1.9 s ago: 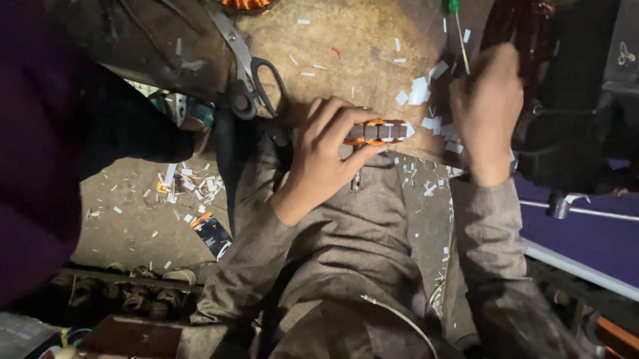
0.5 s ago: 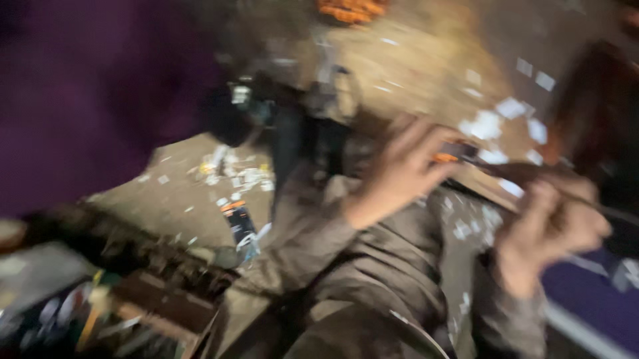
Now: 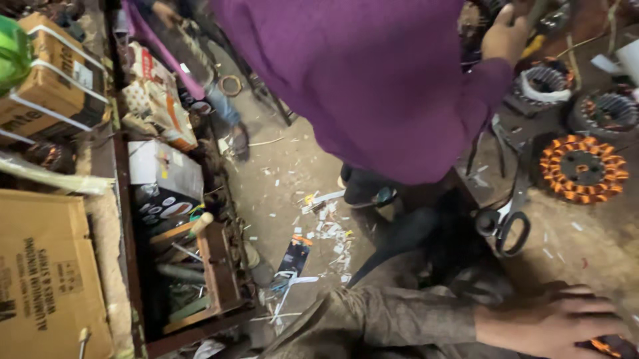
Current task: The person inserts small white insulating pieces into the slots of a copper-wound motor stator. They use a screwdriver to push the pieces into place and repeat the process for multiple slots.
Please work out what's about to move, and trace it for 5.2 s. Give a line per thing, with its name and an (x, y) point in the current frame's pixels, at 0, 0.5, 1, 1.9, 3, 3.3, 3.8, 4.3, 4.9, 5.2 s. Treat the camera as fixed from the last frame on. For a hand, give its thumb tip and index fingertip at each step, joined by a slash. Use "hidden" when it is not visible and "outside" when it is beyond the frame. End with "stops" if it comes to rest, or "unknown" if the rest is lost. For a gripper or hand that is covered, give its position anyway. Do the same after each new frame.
copper-wound motor stator with shaft: (605, 344) (603, 327) (633, 336) outside outside outside outside outside outside outside
left hand: outside/(617, 331) (596, 339)/(614, 310) (633, 352)/outside outside outside outside outside outside outside outside

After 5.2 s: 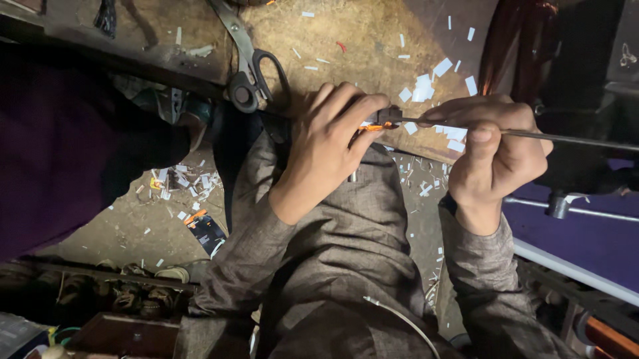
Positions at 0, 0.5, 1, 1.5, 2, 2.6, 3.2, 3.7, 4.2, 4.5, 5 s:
copper-wound motor stator with shaft: (369, 119) (369, 117) (368, 114) (365, 120) (364, 119) (368, 114) (376, 136) (353, 78) (358, 58) (347, 67) (347, 67)
long green-handled screwdriver: (589, 142) (573, 133) (557, 141) (543, 126) (505, 152) (553, 159) (576, 153) (448, 68) (455, 72) stops
small white insulating piece: (410, 128) (410, 128) (410, 128) (410, 128) (410, 128) (410, 128) (410, 128) (410, 128) (410, 132) (394, 150) (346, 167)
left hand: (379, 129)/(384, 101) (380, 129)/(385, 99) (380, 126)/(381, 97) (380, 130)/(381, 97) (380, 129)/(378, 96) (378, 126)/(382, 97) (383, 150)/(400, 126) (372, 60)/(357, 26) (348, 49)/(329, 31) (359, 159)/(352, 151) (346, 167)/(344, 160)
right hand: (482, 129)/(466, 121) (463, 124)/(446, 121) (468, 130)/(451, 126) (454, 119)/(439, 119) (447, 141)/(432, 132) (498, 139)/(478, 136) (523, 143)/(501, 145) (456, 109)/(468, 103) (411, 150)/(427, 133) (399, 154)/(406, 145) (355, 171)/(360, 164)

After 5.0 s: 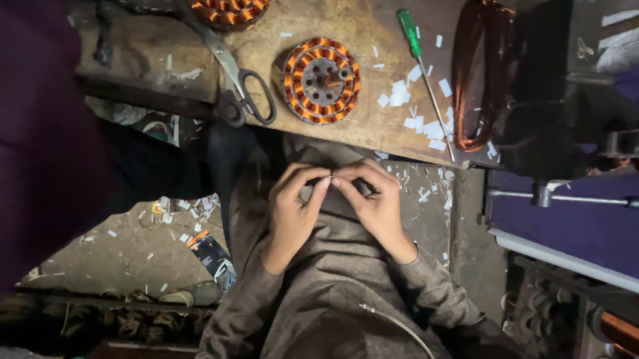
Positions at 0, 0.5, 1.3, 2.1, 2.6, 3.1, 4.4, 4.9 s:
copper-wound motor stator with shaft: (321, 81) (321, 81) (321, 81) (321, 81) (333, 92) (340, 129) stops
small white insulating piece: (332, 177) (333, 186) (332, 184) (351, 166) (401, 148) (383, 137) (352, 140) (356, 139)
left hand: (325, 178)/(323, 171) (330, 184)/(328, 179) (333, 186)/(326, 177) (328, 155)/(317, 143) (338, 77)/(321, 24) (343, 140)/(337, 102) (339, 145)/(340, 114) (349, 137)/(353, 107)
right hand: (336, 180)/(340, 174) (337, 191)/(340, 182) (338, 185)/(336, 176) (355, 166)/(353, 162) (408, 139)/(402, 140) (389, 135)/(399, 134) (354, 150)/(357, 143) (367, 141)/(367, 132)

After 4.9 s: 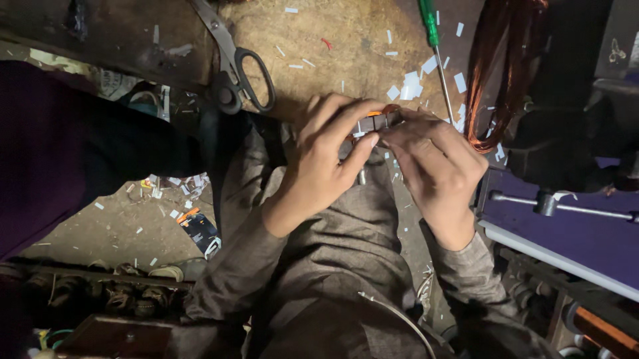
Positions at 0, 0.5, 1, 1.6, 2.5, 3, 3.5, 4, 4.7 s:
copper-wound motor stator with shaft: (363, 126) (362, 128) (357, 141) (358, 141) (356, 143) (357, 137) stops
left hand: (372, 134)/(379, 101) (368, 136)/(379, 110) (371, 154)/(369, 129) (371, 156)/(371, 128) (362, 171)/(367, 143) (364, 159)/(366, 127) stops
right hand: (390, 138)/(392, 129) (370, 136)/(385, 103) (367, 147)/(374, 122) (367, 147)/(375, 120) (419, 107)/(417, 104) (403, 106)/(407, 109) stops

